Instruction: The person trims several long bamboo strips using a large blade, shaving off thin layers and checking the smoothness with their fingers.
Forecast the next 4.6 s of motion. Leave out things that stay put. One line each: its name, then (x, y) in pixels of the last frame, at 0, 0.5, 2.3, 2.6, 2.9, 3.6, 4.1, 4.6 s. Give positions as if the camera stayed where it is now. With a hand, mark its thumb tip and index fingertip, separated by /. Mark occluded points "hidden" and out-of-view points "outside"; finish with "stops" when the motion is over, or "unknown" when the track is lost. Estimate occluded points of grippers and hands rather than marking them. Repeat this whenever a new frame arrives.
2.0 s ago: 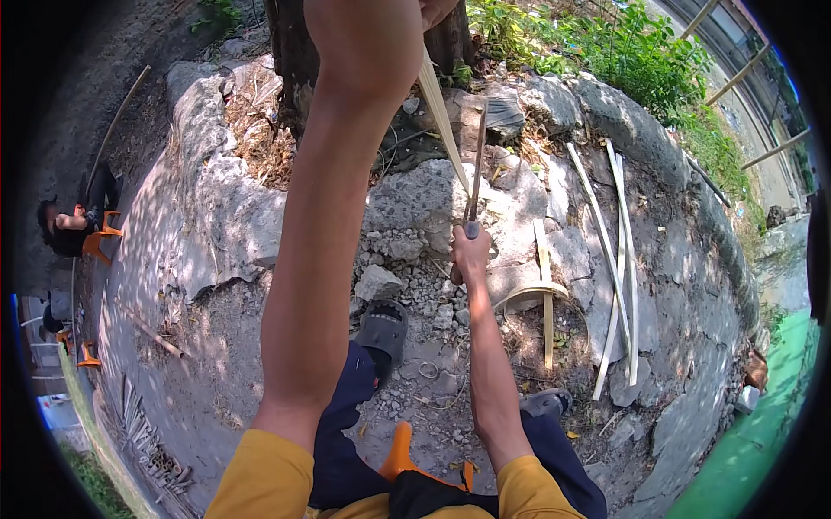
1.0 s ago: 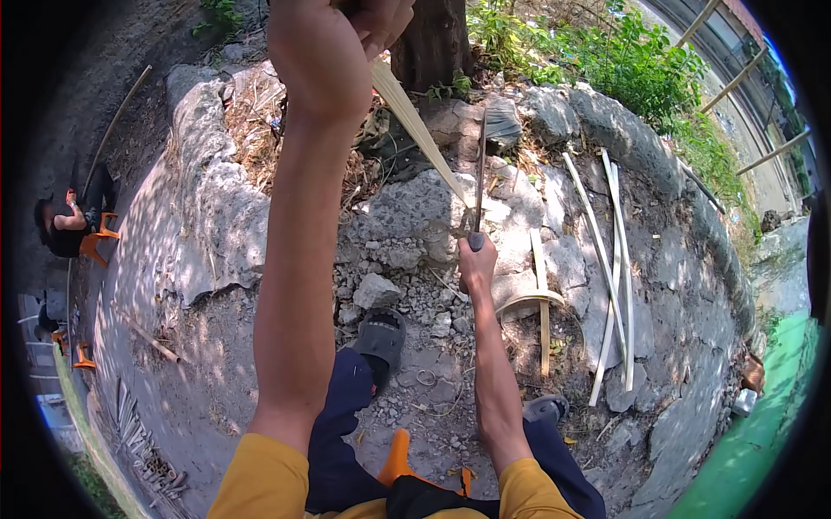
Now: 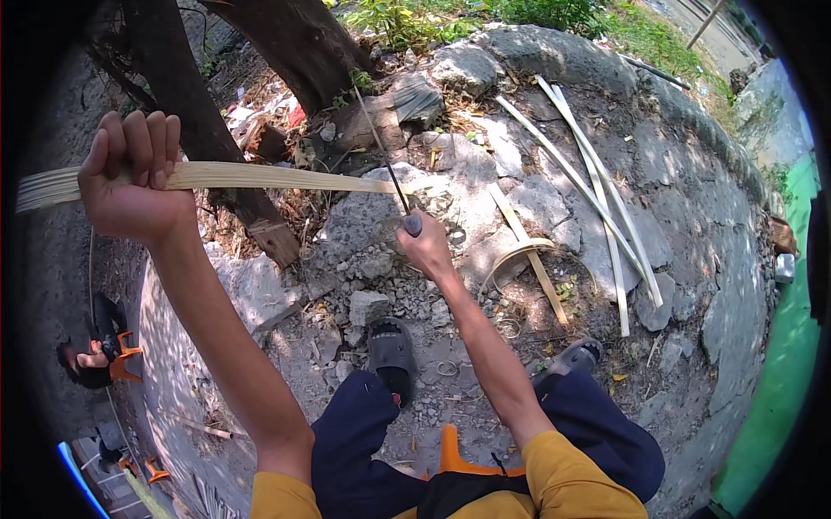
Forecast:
long bamboo strip: (227, 175) (233, 184) (246, 274) (274, 301) (269, 313) (270, 326) (203, 390) (357, 376)
machete with wooden handle: (395, 179) (405, 188) (521, 325) (494, 356) (484, 353) (487, 362) (502, 368) (506, 384)
left hand: (104, 128)/(119, 167) (105, 145)/(120, 181) (298, 275)/(323, 312) (323, 303)/(345, 332) (327, 323)/(341, 348) (313, 328)/(334, 352) (249, 393)/(277, 413) (402, 423)/(432, 370)
right hand: (403, 226)/(413, 229) (409, 227)/(418, 230) (516, 340)/(511, 353) (502, 372)/(495, 385) (491, 374)/(485, 389) (496, 370)/(491, 388) (503, 389)/(511, 392) (504, 425)/(520, 403)

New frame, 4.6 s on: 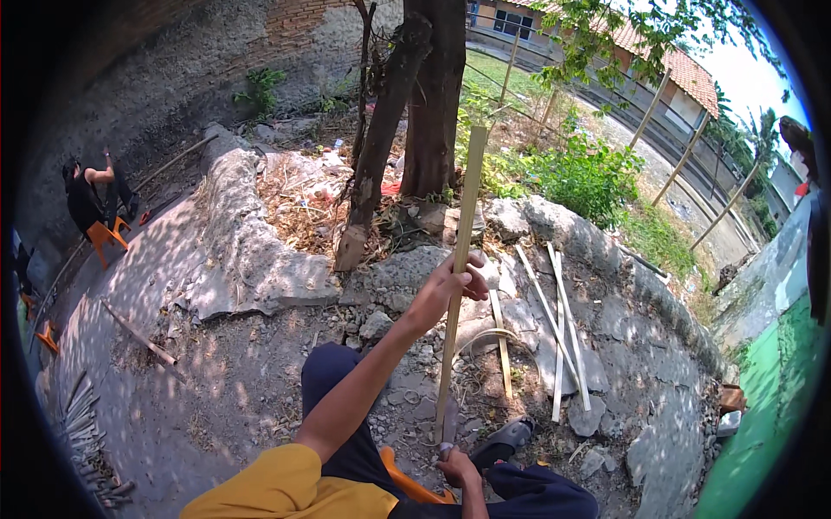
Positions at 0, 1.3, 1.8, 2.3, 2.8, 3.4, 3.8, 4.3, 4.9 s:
long bamboo strip: (462, 253) (384, 290) (386, 288) (388, 291) (403, 302) (417, 367) (444, 400) (424, 426) (421, 428)
machete with wooden handle: (449, 428) (450, 433) (446, 433) (446, 430) (452, 428) (471, 397) (456, 397) (396, 413) (396, 419)
left hand: (469, 275)/(482, 266) (344, 246)/(357, 260) (346, 233)/(355, 251) (348, 224)/(364, 238) (401, 289)/(423, 260) (384, 386)/(377, 363) (407, 423)/(393, 439) (412, 490)/(387, 477) (422, 483)/(394, 462)
right hand: (437, 461)/(454, 451) (439, 470)/(463, 446) (435, 470)/(459, 447) (436, 467)/(458, 445) (444, 457)/(462, 450) (470, 428)/(463, 440) (462, 450)/(460, 443) (423, 471)/(430, 455) (433, 472)/(440, 456)

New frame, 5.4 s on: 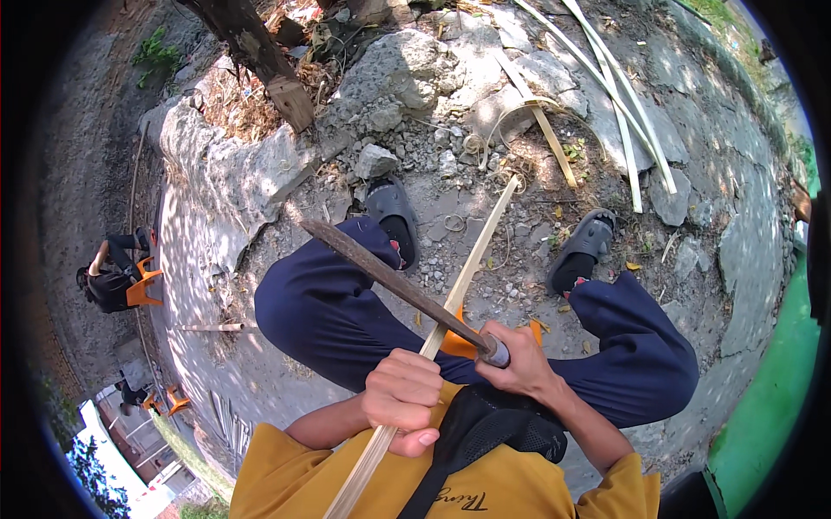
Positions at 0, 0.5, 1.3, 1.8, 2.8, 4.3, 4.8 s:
long bamboo strip: (435, 340) (443, 343) (443, 342) (434, 340) (432, 338) (413, 323) (413, 324)
machete with wooden handle: (415, 297) (407, 294) (393, 290) (409, 276) (385, 280) (417, 251) (384, 260)
left hand: (438, 424)/(401, 409) (433, 419)/(406, 408) (432, 416)/(413, 405) (416, 408)/(403, 401) (408, 401)/(399, 393) (376, 375)/(378, 376) (377, 376)/(378, 375)
right hand: (478, 360)/(484, 344) (474, 360)/(484, 341) (461, 355)/(471, 334) (461, 344)/(471, 323) (455, 345)/(465, 325) (458, 323)/(468, 304) (449, 325)/(459, 303)

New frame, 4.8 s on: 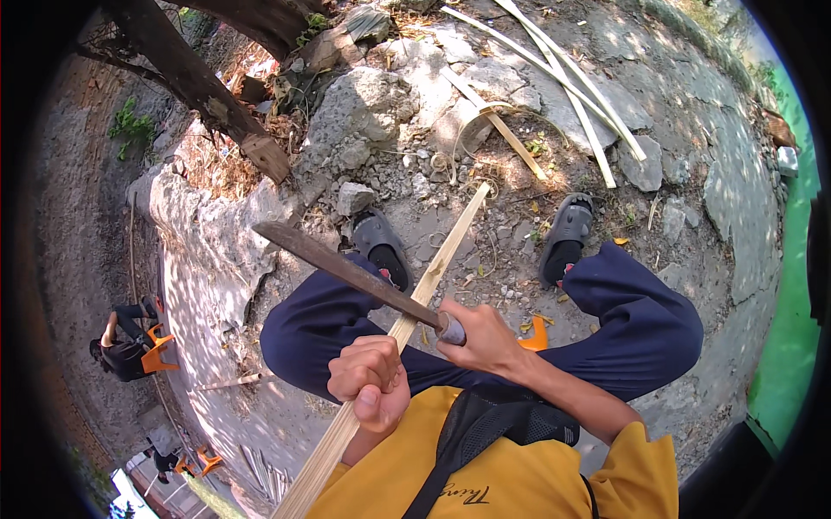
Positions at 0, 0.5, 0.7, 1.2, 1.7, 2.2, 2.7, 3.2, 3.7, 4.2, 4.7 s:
long bamboo strip: (400, 333) (400, 331) (385, 322) (370, 312) (381, 292) (388, 283) (367, 277) (363, 270) (375, 260) (363, 253) (349, 253)
machete with wooden handle: (374, 287) (377, 285) (407, 250) (404, 243) (415, 223) (410, 218) (392, 215) (405, 204) (442, 198) stops
left hand: (374, 382)/(380, 386) (378, 382)/(381, 385) (349, 368)/(358, 376) (320, 344)/(335, 358) (323, 323)/(338, 340) (326, 315)/(338, 333) (297, 299)/(316, 317) (296, 287)/(312, 309) (307, 273)/(319, 297) (294, 265)/(312, 291) (285, 264)/(301, 289)
right hand: (445, 335)/(450, 312) (447, 327)/(454, 306) (451, 305)/(459, 288) (447, 295)/(455, 283) (449, 283)/(456, 270) (447, 278)/(453, 266) (433, 274)/(441, 261) (441, 262)/(447, 250) (459, 248)/(466, 241) (464, 244)/(469, 238) (464, 241)/(470, 236)

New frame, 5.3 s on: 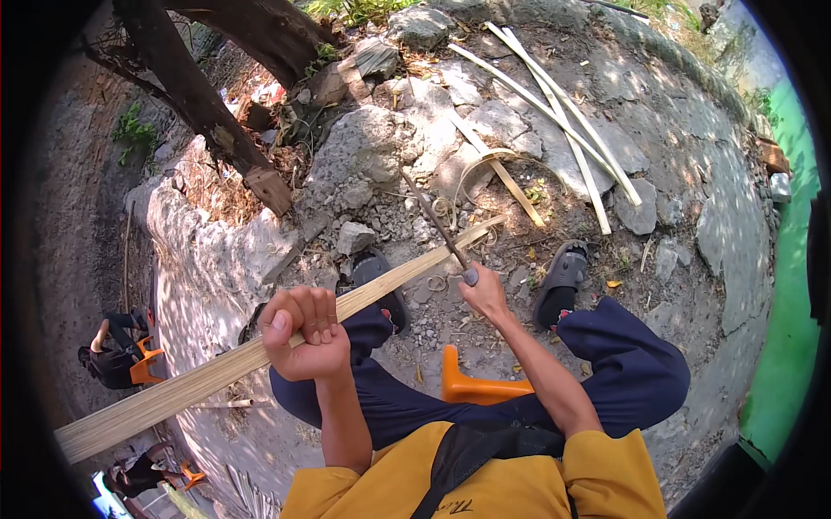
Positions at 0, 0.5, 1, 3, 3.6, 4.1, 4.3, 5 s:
long bamboo strip: (347, 305) (366, 305) (367, 305) (307, 191) (325, 196) (307, 205) (301, 200) (305, 192)
machete with wooden handle: (443, 231) (454, 236) (429, 234) (425, 157) (407, 167) (394, 179) (426, 170) (414, 170)
left hand: (288, 312)/(304, 334) (302, 324)/(317, 344) (307, 334)/(322, 353) (319, 146)/(345, 175) (312, 162)/(338, 192) (289, 172)/(316, 198) (294, 171)/(319, 195) (296, 157)/(321, 185)
right hand: (462, 280)/(467, 274) (462, 284)/(469, 277) (455, 282)/(460, 274) (441, 205)/(450, 203) (422, 213)/(430, 210) (420, 218)/(427, 215) (438, 215)/(446, 214) (428, 215)/(436, 214)

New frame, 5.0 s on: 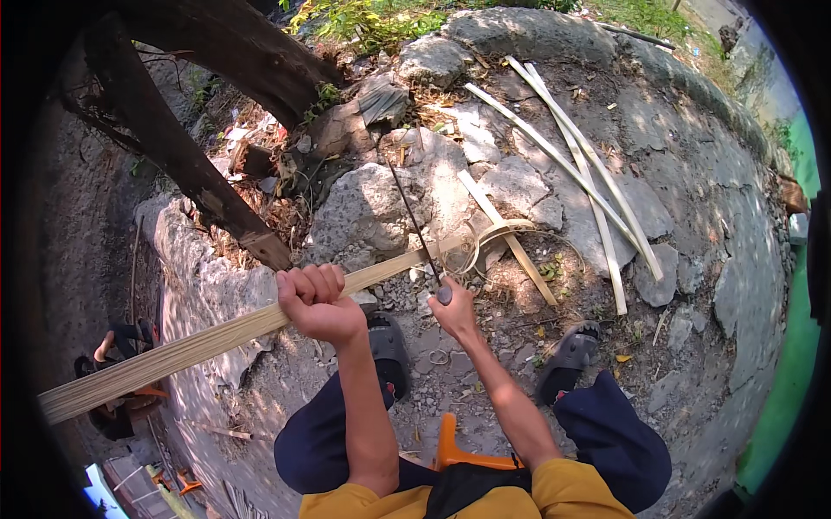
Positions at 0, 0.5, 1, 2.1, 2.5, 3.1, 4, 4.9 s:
long bamboo strip: (288, 311) (251, 247) (170, 286) (153, 332) (248, 369) (314, 388) (403, 357) (417, 357)
machete with wooden handle: (422, 241) (508, 256) (574, 306) (553, 335) (557, 338) (513, 377) (505, 424) (533, 434)
left hand: (276, 271)/(307, 300) (260, 210)/(291, 247) (180, 271)/(233, 296) (132, 335)/(196, 314) (189, 349)/(277, 360) (220, 319)/(252, 313) (278, 251)/(311, 225) (272, 244)/(304, 234)
right hand: (434, 293)/(443, 290) (507, 301)/(514, 307) (568, 353)/(571, 360) (548, 390)/(552, 391) (530, 401)/(545, 388) (512, 440)/(517, 415) (483, 488)/(497, 457) (499, 487)/(514, 455)

